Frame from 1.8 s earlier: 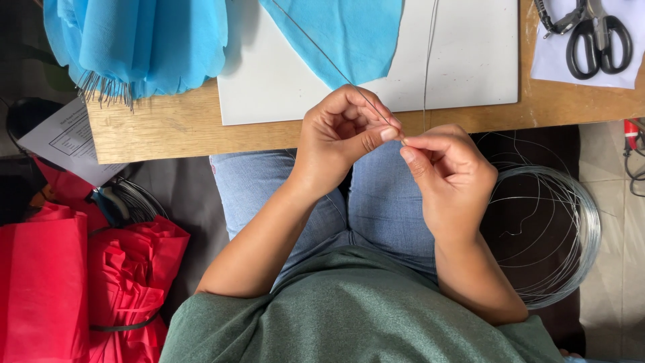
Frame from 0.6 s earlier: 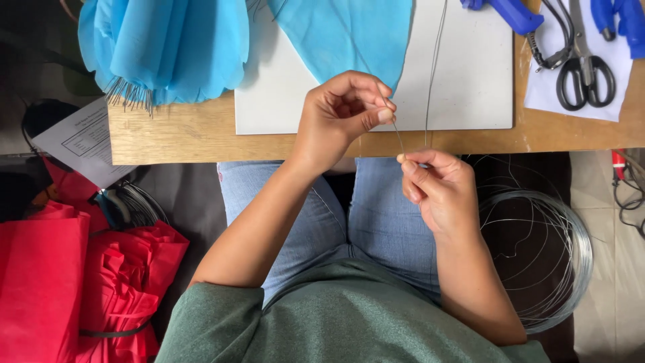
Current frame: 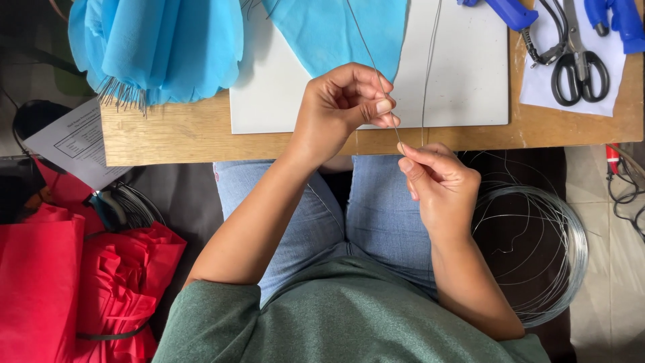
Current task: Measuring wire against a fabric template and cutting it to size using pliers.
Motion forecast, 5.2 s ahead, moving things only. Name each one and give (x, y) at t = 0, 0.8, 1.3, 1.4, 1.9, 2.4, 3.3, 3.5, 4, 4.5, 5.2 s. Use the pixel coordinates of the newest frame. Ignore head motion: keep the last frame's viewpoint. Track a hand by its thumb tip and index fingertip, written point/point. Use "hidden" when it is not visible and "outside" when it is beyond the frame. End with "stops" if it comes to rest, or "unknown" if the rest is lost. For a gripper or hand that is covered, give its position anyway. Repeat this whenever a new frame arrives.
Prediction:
short thin metal wire: (373, 66) (353, 55) (372, 54) (389, 60) (374, 54) (348, 39) (436, 142) (356, 58) (341, 36) (352, 55) (348, 60)
long thin metal wire: (429, 63) (429, 63) (429, 63) (429, 63) (429, 63) (429, 63) (429, 63) (429, 63) (429, 63) (420, 7) (416, 5)
left hand: (389, 104)/(387, 92) (332, 0)/(332, 1) (373, 44)/(373, 41) (390, 58)/(390, 58) (371, 38)/(372, 42) outside (422, 150)/(434, 141) (382, 25)/(397, 33) outside (346, 15)/(358, 18) (348, 46)/(359, 46)
right hand: (403, 160)/(404, 145) (406, 182)/(403, 170) (409, 182)/(408, 143) (411, 157)/(403, 129) (406, 160)/(392, 155) (409, 173)/(390, 175) (481, 139)/(467, 155) outside outside outside outside

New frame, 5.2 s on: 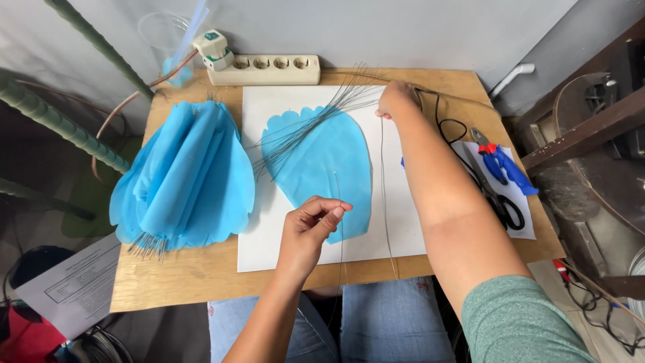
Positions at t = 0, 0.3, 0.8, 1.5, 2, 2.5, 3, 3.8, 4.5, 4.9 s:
short thin metal wire: (341, 217) (341, 218) (402, 208) (503, 222) (506, 227) (517, 234) (520, 234) (462, 267) (413, 247) (411, 240)
long thin metal wire: (384, 192) (372, 183) hidden hidden hidden hidden hidden hidden hidden outside
left hand: (341, 208)/(348, 207) (335, 200)/(341, 195) (426, 164)/(430, 146) (506, 223)/(524, 207) (492, 224)/(538, 199) (509, 237)/(545, 209) (512, 238)/(546, 218) (495, 254)/(500, 241) (430, 209)/(433, 217) (434, 203)/(436, 211)
right hand: (382, 115)/(387, 116) (378, 94)/(374, 97) (436, 127)/(460, 116) (532, 132)/(565, 119) (549, 152)/(589, 143) (546, 164)/(582, 153) (549, 161)/(572, 162) (558, 126)/(554, 139) (536, 172)/(523, 111) (407, 233)/(417, 220)

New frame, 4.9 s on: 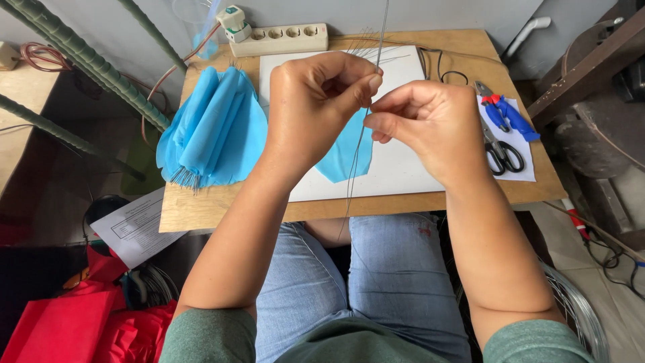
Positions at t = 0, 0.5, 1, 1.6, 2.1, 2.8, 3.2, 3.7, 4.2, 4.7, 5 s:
short thin metal wire: (365, 121) (363, 132) (361, 136) (382, 120) (385, 138) (380, 147) (368, 151) (381, 153) (385, 151) (363, 154) (364, 156)
long thin metal wire: (356, 156) (357, 162) (355, 167) (374, 148) (381, 165) (375, 171) (368, 169) (378, 171) (382, 167) (367, 167) (370, 172)
left hand: (374, 81)/(375, 86) (373, 81)/(372, 89) (361, 84)/(373, 84) (374, 120)/(371, 111) (385, 153)/(387, 152) (379, 148)/(384, 148) (368, 130)/(370, 136) (378, 141)/(374, 128) (386, 185)/(384, 179) (371, 166)/(368, 164) (372, 167)/(368, 167)
right hand: (366, 120)/(374, 111) (362, 116)/(370, 117) (364, 109)/(369, 112) (378, 101)/(390, 103) (384, 103)/(399, 104) (378, 115)/(392, 115) (374, 157)/(379, 151) (375, 161)/(379, 161) (378, 151)/(386, 156) (381, 200)/(383, 193) (380, 214)/(381, 211)

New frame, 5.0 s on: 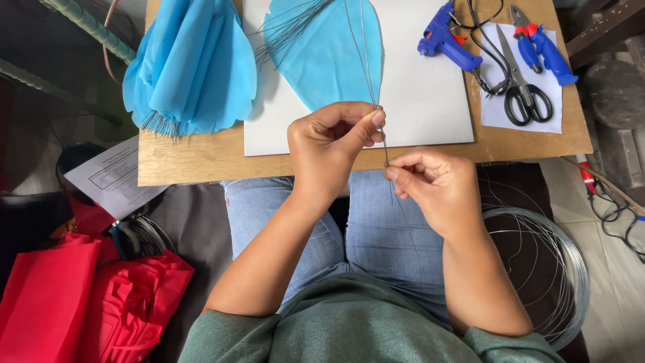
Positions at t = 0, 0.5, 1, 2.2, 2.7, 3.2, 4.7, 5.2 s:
short thin metal wire: (374, 101) (357, 139) (306, 225) (318, 188) (323, 187) (325, 175) (328, 188) (326, 187)
long thin metal wire: (381, 121) (370, 159) (320, 221) (403, 201) (414, 190) (414, 176) (411, 201) (408, 194)
left hand: (385, 115)/(380, 116) (348, 117)/(347, 121) (402, 269)/(398, 228) (391, 209)/(397, 209) (400, 198)/(406, 197) (404, 180)/(413, 186) (400, 205)/(408, 202) (398, 198)/(406, 195)
right hand: (389, 172)/(389, 168) (393, 191)/(392, 190) (418, 232)/(419, 239) unknown

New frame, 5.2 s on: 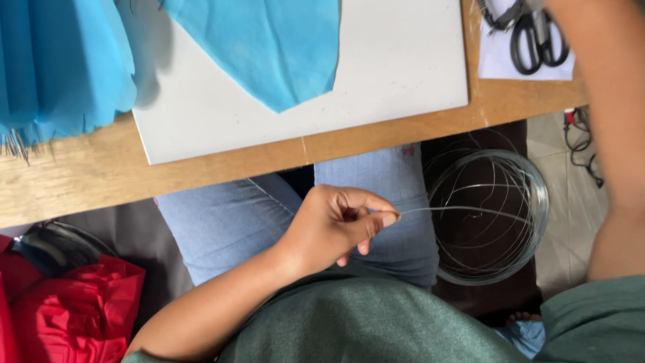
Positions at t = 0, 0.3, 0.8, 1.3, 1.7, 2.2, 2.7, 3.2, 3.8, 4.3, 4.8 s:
short thin metal wire: (287, 210) (298, 210) (296, 217) (300, 231) (300, 231) (300, 241) (300, 245) (300, 248) (289, 252) (281, 261) (202, 288)
long thin metal wire: (401, 213) (406, 213) (413, 210) (419, 224) (419, 224) (418, 231) (415, 232) (414, 236) (408, 234) (388, 220) (218, 289)
blue and red pliers: hidden hidden (448, 240) (446, 229) (458, 229) (460, 235) (457, 237) (448, 232) (450, 225) (427, 201) (434, 178)
thin metal wire offcut: hidden hidden hidden hidden hidden hidden hidden hidden hidden (466, 217) (485, 202)
left hand: (388, 221)/(398, 213) (394, 222)/(406, 214) (403, 207)/(410, 211) (415, 223)/(425, 221) (422, 222)/(430, 230) (425, 231)/(434, 237) (429, 228)/(431, 246) (422, 234)/(432, 244) (419, 230)/(428, 232) (383, 217)/(387, 212) (401, 228)/(410, 216)

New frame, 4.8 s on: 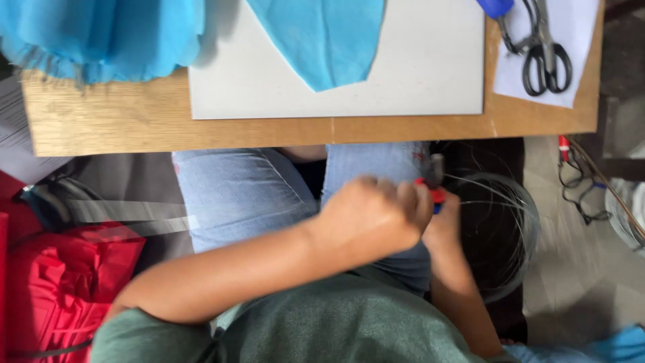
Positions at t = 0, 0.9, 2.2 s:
short thin metal wire: (232, 217) (329, 23) (329, 23)
long thin metal wire: (247, 220) (361, 23) (361, 23)
blue and red pliers: (433, 190) (389, 204) (422, 70)
thin metal wire offcut: (484, 187) (501, 195) (353, 127)
left hand: (408, 206)/(417, 194) (393, 186)/(430, 183) (342, 90)/(332, 96)
right hand: (408, 198)/(414, 197) (383, 207)/(373, 204) (399, 169)/(413, 124)

